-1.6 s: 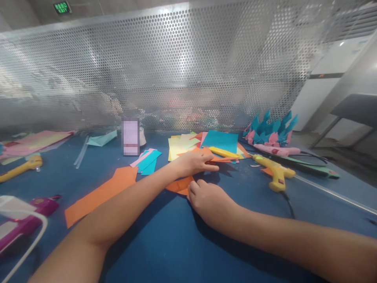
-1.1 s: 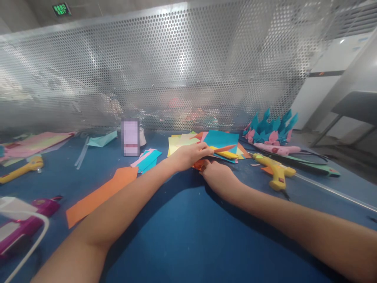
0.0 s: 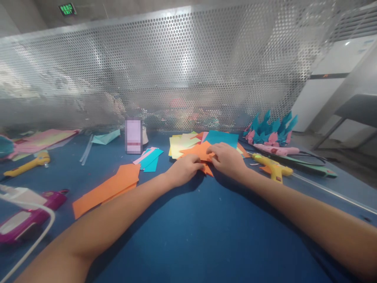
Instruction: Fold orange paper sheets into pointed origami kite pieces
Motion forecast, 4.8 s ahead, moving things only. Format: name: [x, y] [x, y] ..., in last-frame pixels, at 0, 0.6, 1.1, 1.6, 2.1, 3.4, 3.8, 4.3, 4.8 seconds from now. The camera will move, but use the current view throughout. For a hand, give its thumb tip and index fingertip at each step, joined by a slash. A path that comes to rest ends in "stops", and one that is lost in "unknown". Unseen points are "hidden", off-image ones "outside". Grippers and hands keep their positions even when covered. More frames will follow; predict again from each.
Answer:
orange square paper sheet: [200, 151] [197, 154] [195, 154] [180, 188] [182, 193] [177, 191] [174, 204] [181, 198] [181, 197]
left hand: [198, 166]/[203, 170] [202, 178]/[206, 174] [195, 175]/[204, 173] [169, 165]/[194, 172] [177, 176]/[196, 178] [166, 198]/[162, 191] [167, 176]/[180, 176] [177, 200]/[184, 182] [181, 189]/[179, 192]
right hand: [215, 155]/[209, 154] [204, 161]/[205, 160] [205, 156]/[204, 157] [194, 197]/[184, 192] [195, 197]/[189, 169] [203, 194]/[202, 196] [199, 199]/[199, 201] [197, 188]/[194, 185] [197, 177]/[199, 165]

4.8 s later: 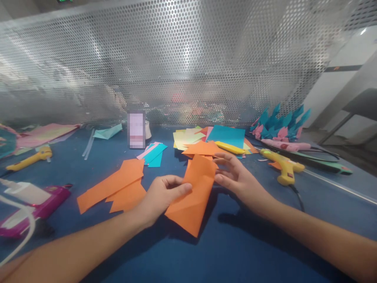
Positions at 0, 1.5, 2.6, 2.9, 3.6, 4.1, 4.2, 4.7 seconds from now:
orange square paper sheet: [194, 195] [198, 193] [199, 201] [187, 193] [183, 193] [183, 193] stops
left hand: [194, 187]/[190, 189] [190, 184]/[182, 181] [189, 193]/[190, 168] [180, 184]/[182, 167] [174, 183]/[180, 168] [173, 184]/[180, 173] [174, 185]/[180, 178] [176, 187]/[181, 178]
right hand: [213, 174]/[212, 161] [193, 183]/[189, 180] [195, 175]/[189, 174] [196, 177]/[197, 155] [192, 196]/[181, 193] [193, 198]/[180, 199] stops

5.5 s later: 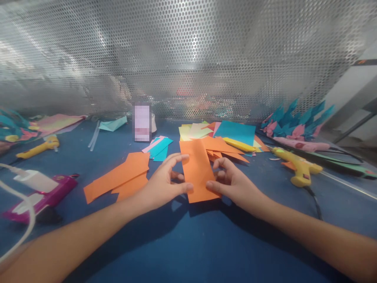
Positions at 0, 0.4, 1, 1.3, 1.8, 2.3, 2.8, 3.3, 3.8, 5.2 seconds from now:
orange square paper sheet: [199, 171] [198, 172] [194, 178] [192, 184] [192, 185] stops
left hand: [193, 187]/[189, 159] [192, 188]/[189, 160] [187, 194]/[189, 167] [184, 198]/[187, 172] [184, 199]/[183, 167] [183, 199]/[185, 168] [183, 199]/[190, 175] [182, 199]/[191, 173] [184, 198]/[197, 190] [188, 192]/[192, 174]
right hand: [205, 181]/[215, 171] [205, 182]/[215, 171] [205, 190]/[209, 179] [207, 189]/[199, 184] [205, 192]/[198, 191] [205, 193]/[200, 192] [205, 195]/[202, 185] [207, 199]/[197, 164] [207, 198]/[199, 171] [204, 201]/[192, 183]

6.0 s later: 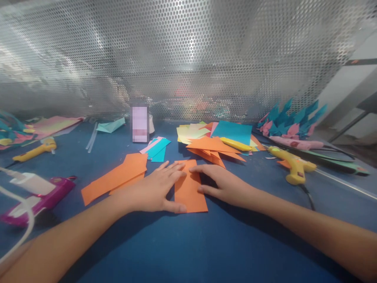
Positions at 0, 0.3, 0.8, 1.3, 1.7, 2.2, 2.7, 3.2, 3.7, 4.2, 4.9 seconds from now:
orange square paper sheet: [189, 187] [191, 187] [186, 190] [192, 191] [193, 183] [191, 180] [194, 180] [194, 183] [193, 183] [195, 179] [196, 181]
left hand: [186, 212]/[188, 172] [187, 215]/[189, 173] [184, 173]/[183, 162] [183, 171]/[185, 169] [181, 167]/[183, 163] [188, 165]/[189, 173] [191, 172]/[184, 161] [191, 167]/[188, 168] [189, 166]/[183, 169] stops
right hand: [198, 188]/[190, 171] [199, 175]/[193, 173] [207, 174]/[189, 168] [202, 176]/[191, 177] [202, 177]/[194, 176] [199, 173]/[205, 181] [200, 169]/[200, 172] [200, 170]/[199, 174] [201, 167]/[197, 169] [202, 164]/[207, 172] [202, 166]/[203, 170]

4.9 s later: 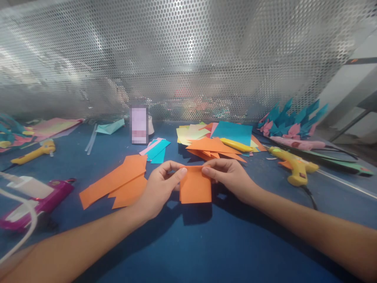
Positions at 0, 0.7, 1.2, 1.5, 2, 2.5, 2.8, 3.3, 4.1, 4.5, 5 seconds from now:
orange square paper sheet: [196, 185] [194, 188] [201, 189] [201, 194] [196, 195] [196, 192] [193, 185] [193, 184] [188, 176] [205, 171] [201, 186]
left hand: [188, 168]/[183, 172] [187, 169]/[182, 175] [191, 177]/[184, 175] [192, 181]/[200, 181] [183, 191]/[203, 175] [182, 189]/[202, 170] [179, 184]/[196, 165] [184, 181]/[194, 164] [184, 162]/[186, 155] [189, 173]/[184, 163] [182, 170]/[186, 153]
right hand: [201, 169]/[202, 173] [199, 173]/[205, 179] [202, 168]/[207, 176] [200, 170]/[203, 179] [200, 177]/[210, 187] [202, 174]/[212, 184] [203, 172]/[212, 184] [201, 171]/[211, 182] [203, 175]/[196, 169] [213, 156]/[211, 164] [204, 167]/[212, 177]

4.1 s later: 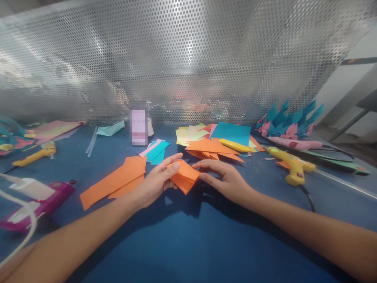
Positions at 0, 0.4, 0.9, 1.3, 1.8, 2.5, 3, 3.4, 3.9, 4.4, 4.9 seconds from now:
orange square paper sheet: [186, 176] [201, 171] [198, 185] [203, 184] [196, 195] [196, 193] [196, 191] [192, 195] stops
left hand: [181, 162]/[184, 156] [186, 173]/[182, 164] [179, 170]/[183, 154] [177, 174]/[180, 179] [174, 184]/[179, 194] [190, 221]/[200, 202] [196, 228]/[202, 194] [184, 195]/[188, 184] [185, 198]/[189, 176] [184, 197]/[189, 175] [184, 196]/[191, 178]
right hand: [199, 174]/[193, 169] [209, 156]/[207, 164] [201, 167]/[209, 176] [206, 162]/[213, 174] [203, 165]/[205, 167] [205, 171]/[200, 154] [205, 169]/[196, 165] [201, 180]/[188, 181] [201, 181]/[189, 186] stops

